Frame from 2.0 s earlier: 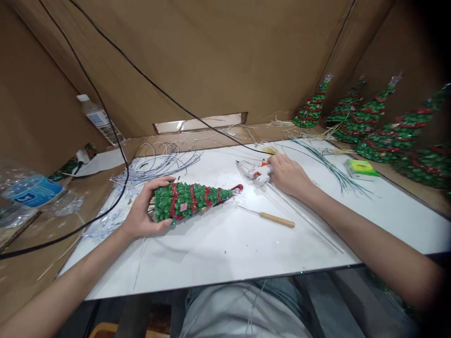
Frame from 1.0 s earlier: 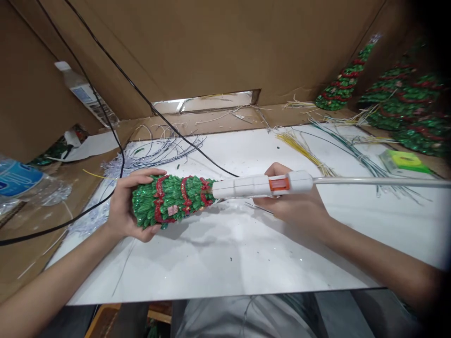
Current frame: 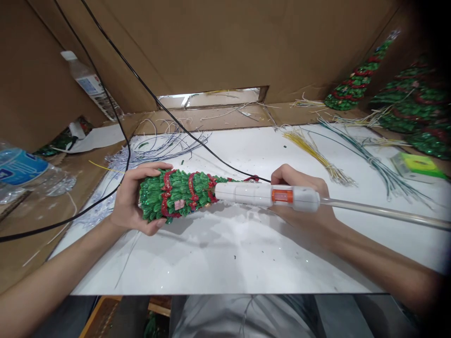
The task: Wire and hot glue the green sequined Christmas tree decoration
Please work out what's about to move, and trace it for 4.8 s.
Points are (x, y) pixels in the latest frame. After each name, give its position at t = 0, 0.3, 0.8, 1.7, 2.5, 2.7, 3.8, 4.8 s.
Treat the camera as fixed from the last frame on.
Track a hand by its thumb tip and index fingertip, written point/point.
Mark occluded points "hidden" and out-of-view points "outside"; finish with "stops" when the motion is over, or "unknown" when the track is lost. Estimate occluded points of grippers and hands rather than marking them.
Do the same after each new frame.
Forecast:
white hot glue gun: (268, 195) (268, 195) (268, 196) (270, 193) (285, 163) (277, 161) (270, 162) (271, 161)
right hand: (267, 194)/(280, 193) (267, 194)/(279, 193) (271, 192)/(279, 191) (267, 193)/(283, 192) (277, 168)/(294, 170) (295, 163)/(297, 157) (298, 166)/(288, 155) (292, 167)/(288, 156)

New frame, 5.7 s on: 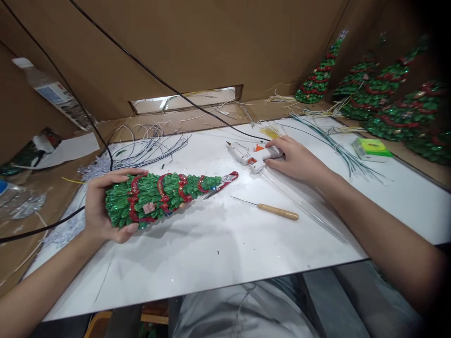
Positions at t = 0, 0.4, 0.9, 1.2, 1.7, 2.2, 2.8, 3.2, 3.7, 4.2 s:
green sequined Christmas tree with red garland: (159, 195) (160, 196) (160, 197) (162, 196) (164, 197) (165, 200) (167, 200) (169, 201) (171, 204) (171, 200)
left hand: (147, 223)/(129, 182) (147, 223)/(130, 180) (145, 222)/(130, 179) (147, 222)/(131, 179) (149, 223)/(133, 182) (151, 227)/(134, 187) (152, 228)/(134, 189) (152, 230)/(135, 189) (158, 236)/(146, 216) (160, 228)/(148, 201)
right hand: (267, 160)/(264, 150) (264, 157)/(261, 145) (261, 155)/(260, 143) (263, 154)/(261, 143) (278, 145)/(278, 134) (304, 148)/(308, 151) (303, 165)/(314, 167) (306, 164)/(315, 167) (313, 155)/(313, 157) (313, 158)/(312, 156)

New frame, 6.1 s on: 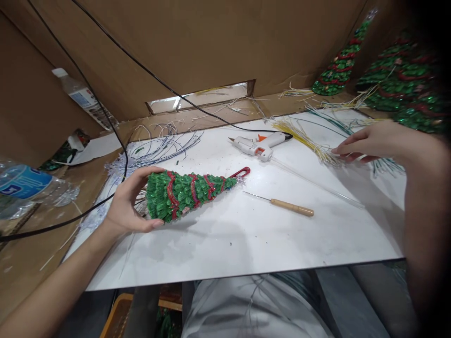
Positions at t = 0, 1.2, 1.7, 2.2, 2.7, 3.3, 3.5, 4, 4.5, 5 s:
yellow and white wire lead: hidden hidden hidden hidden (213, 154) (193, 171) (198, 171) (215, 169) (250, 201) (255, 195)
left hand: (166, 221)/(161, 172) (165, 214)/(160, 172) (165, 217)/(159, 175) (164, 223)/(159, 179) stops

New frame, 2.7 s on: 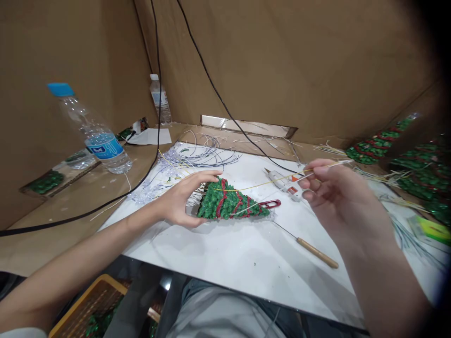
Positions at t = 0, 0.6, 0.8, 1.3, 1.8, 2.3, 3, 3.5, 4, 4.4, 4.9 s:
yellow and white wire lead: (282, 181) (265, 188) (275, 190) (282, 193) (323, 228) (322, 225) (296, 242) (285, 209) (271, 210) (260, 209) (247, 204)
left hand: (203, 220)/(219, 183) (204, 220)/(220, 182) (204, 219)/(220, 183) (205, 221)/(221, 183) (205, 221)/(221, 183) (205, 221)/(222, 183) (206, 222)/(219, 181) (205, 199)/(206, 197) (208, 197)/(212, 194) (209, 196)/(212, 195) (198, 193)/(199, 194)
right hand: (312, 169)/(311, 167) (252, 185)/(243, 186) (263, 186)/(253, 188) (255, 189)/(248, 191) (253, 205)/(242, 210) (257, 202)/(249, 208) (244, 212)/(230, 214) (238, 199)/(231, 197) (230, 201)/(228, 204) (231, 202)/(230, 197) (253, 208)/(247, 195)

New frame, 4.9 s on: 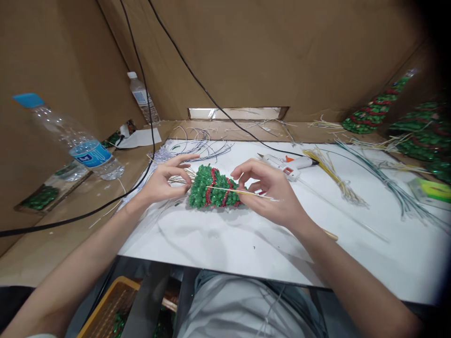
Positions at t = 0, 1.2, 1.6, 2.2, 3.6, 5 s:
yellow and white wire lead: (238, 192) (220, 185) (217, 184) (211, 189) hidden hidden
left hand: (190, 187)/(190, 189) (190, 181)/(191, 182) (199, 188)/(200, 190) (202, 191)/(200, 196) (206, 194)/(201, 194) (207, 193)/(209, 191)
right hand: (242, 194)/(234, 182) (228, 185)/(223, 189) (228, 184)/(221, 186) (224, 191)/(211, 194) (220, 196)/(208, 190) (267, 174)/(256, 171)

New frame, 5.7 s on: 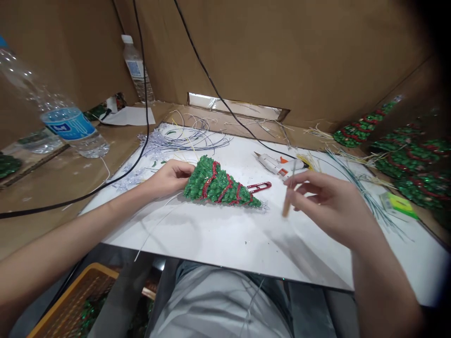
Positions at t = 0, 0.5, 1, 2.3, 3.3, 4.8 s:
white hot glue gun: (279, 166) (279, 166) (279, 166) (279, 166) (279, 166) (287, 154)
wooden-handled awl: (290, 191) (239, 175) (236, 178) (215, 181) (285, 231) (284, 217)
left hand: (206, 186)/(204, 186) (206, 184)/(204, 186) (205, 183)/(207, 184) (206, 185)/(205, 187) (205, 187)/(201, 190) (205, 186)/(197, 194)
right hand: (285, 194)/(284, 193) (256, 175)/(253, 173) (253, 177)/(247, 175) (239, 186)/(221, 180) (272, 203)/(267, 195) (299, 153)/(287, 147)

